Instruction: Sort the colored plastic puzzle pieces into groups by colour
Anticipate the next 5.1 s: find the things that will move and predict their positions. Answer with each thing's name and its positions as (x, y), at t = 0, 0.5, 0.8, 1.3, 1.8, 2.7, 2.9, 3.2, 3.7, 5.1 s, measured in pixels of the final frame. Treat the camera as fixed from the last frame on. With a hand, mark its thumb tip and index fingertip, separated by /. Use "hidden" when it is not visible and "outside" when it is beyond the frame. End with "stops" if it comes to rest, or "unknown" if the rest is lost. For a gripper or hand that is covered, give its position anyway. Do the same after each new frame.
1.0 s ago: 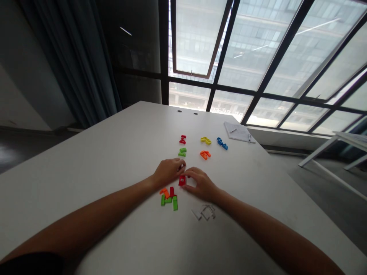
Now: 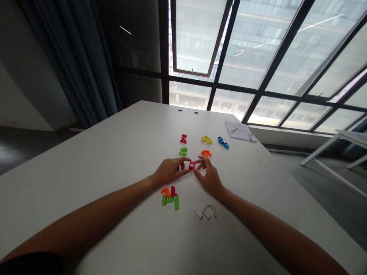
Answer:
red square puzzle piece: (192, 166) (191, 172) (189, 170) (174, 139) (180, 139) (180, 139) (180, 139) (180, 139) (180, 139) hidden
narrow red puzzle piece: (173, 191) (173, 191) (173, 191) (173, 191) (173, 191) (192, 172) (193, 170) (193, 169) (176, 142) (179, 140)
left hand: (190, 170)/(190, 163) (191, 174)/(191, 170) (189, 175)/(191, 170) (177, 139)/(173, 138) (176, 155)/(176, 154) (186, 173)/(189, 168) (189, 174)/(189, 169) (188, 172)/(190, 167) (177, 147)/(174, 143) (183, 166)/(184, 164)
right hand: (194, 170)/(198, 158) (195, 173)/(192, 166) (195, 173)/(192, 165) (195, 173)/(191, 169) (186, 188)/(176, 184) (194, 172)/(194, 171) (195, 172)/(196, 171) (196, 172)/(196, 166) (197, 172)/(194, 165) (184, 195)/(177, 194)

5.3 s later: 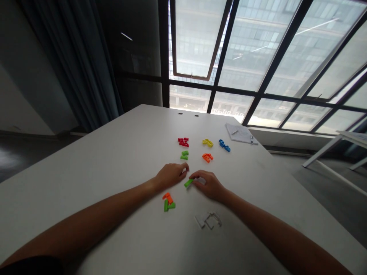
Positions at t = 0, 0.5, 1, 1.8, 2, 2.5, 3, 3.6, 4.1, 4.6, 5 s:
green straight puzzle piece: (189, 183) (194, 173) (194, 172) (183, 159) stops
green T-shaped puzzle piece: (169, 205) (169, 205) (169, 205) (169, 205) (169, 205) (169, 205) (180, 205) (182, 191) (193, 174) (194, 173) (192, 171)
left hand: (186, 173)/(187, 172) (191, 175)/(190, 171) (190, 174)/(190, 171) (182, 165)/(182, 161) (182, 165)/(184, 162) (181, 164)/(182, 157) (179, 161)/(180, 156) (178, 157)/(177, 153) (187, 178)/(189, 167) (193, 179)/(193, 170) (192, 175)/(191, 167)
right hand: (193, 181)/(190, 180) (199, 175)/(197, 173) (199, 175)/(196, 170) (196, 180)/(192, 177) (191, 190)/(186, 188) (184, 211)/(173, 201) (185, 209)/(182, 207) (188, 192)/(185, 190) (198, 176)/(197, 174) (199, 176)/(199, 172) (200, 176)/(198, 170)

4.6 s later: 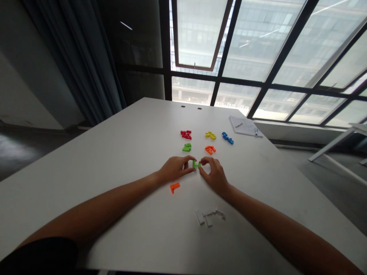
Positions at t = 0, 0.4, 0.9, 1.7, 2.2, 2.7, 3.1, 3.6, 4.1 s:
green T-shaped puzzle piece: (196, 164) (195, 161) (184, 153) (185, 152) (185, 152) (185, 152) (185, 152) hidden hidden
orange L-shaped puzzle piece: (174, 186) (174, 186) (174, 186) (200, 161) (198, 163) (216, 148) (214, 150) stops
white bent puzzle piece: (221, 213) (221, 213) (221, 213) (221, 213) (221, 213) (221, 213) (221, 213) (218, 213) (199, 167)
left hand: (195, 170)/(195, 161) (194, 166)/(194, 158) (185, 158)/(180, 157) (192, 168)/(195, 161) (195, 166)/(195, 161) (194, 167)/(195, 158) (194, 169)/(196, 164) (193, 171)/(196, 168) (196, 172)/(196, 167)
right hand: (201, 167)/(201, 163) (202, 167)/(200, 161) (197, 175)/(192, 174) (204, 164)/(202, 163) (203, 166)/(201, 164) (220, 152)/(219, 149) (219, 155)/(217, 151) (221, 220)/(210, 201) (201, 167)/(199, 162)

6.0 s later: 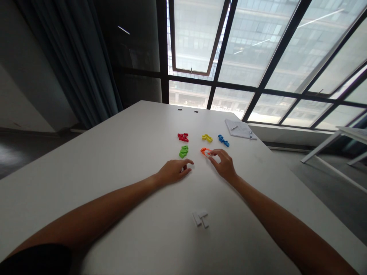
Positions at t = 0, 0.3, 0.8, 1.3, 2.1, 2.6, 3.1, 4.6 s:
white bent puzzle piece: (208, 154) (228, 153) stops
white T-shaped puzzle piece: (204, 218) (204, 218) (204, 218) (198, 191) (195, 175) (195, 171) (195, 171) (229, 154)
white straight puzzle piece: (197, 218) (197, 218) (197, 218) (197, 218) (197, 218) (197, 218) (197, 218) (196, 174)
left hand: (190, 169)/(193, 165) (190, 170)/(192, 169) (190, 171)/(193, 170) (190, 170)/(193, 170) (193, 178)/(195, 173) (193, 172)/(193, 170) (194, 174)/(188, 176) (191, 176)/(194, 172)
right hand: (210, 157)/(210, 155) (228, 153)/(227, 151) (201, 185)/(200, 185) (197, 188)/(195, 188) (198, 175)/(198, 164) (198, 175)/(200, 165) (199, 173)/(198, 170) (200, 176)/(196, 166)

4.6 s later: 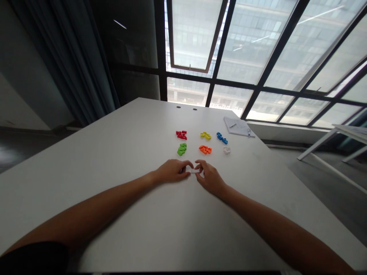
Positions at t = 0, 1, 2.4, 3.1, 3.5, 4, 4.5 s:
white straight puzzle piece: (194, 171) (194, 168) (227, 151) hidden hidden hidden hidden
left hand: (190, 173)/(193, 169) (190, 170)/(190, 166) (185, 183)/(188, 160) (184, 193)/(188, 166) (184, 193)/(188, 166) (183, 183)/(189, 167) (185, 180)/(188, 167)
right hand: (198, 173)/(194, 163) (198, 170)/(196, 165) (194, 184)/(196, 159) (193, 190)/(195, 166) (193, 191)/(195, 166) (193, 188)/(194, 167) (193, 187)/(194, 166)

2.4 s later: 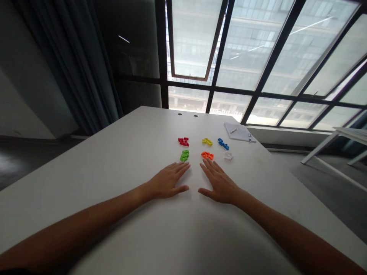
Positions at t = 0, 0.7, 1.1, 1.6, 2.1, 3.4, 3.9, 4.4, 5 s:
left hand: (189, 190)/(191, 168) (188, 201)/(192, 173) (188, 201)/(192, 173) (187, 191)/(192, 174) (188, 187)/(192, 174) (187, 187)/(192, 175) (187, 187)/(192, 175) (187, 187)/(192, 175) (184, 182)/(188, 178)
right hand: (198, 191)/(199, 166) (197, 198)/(198, 172) stops

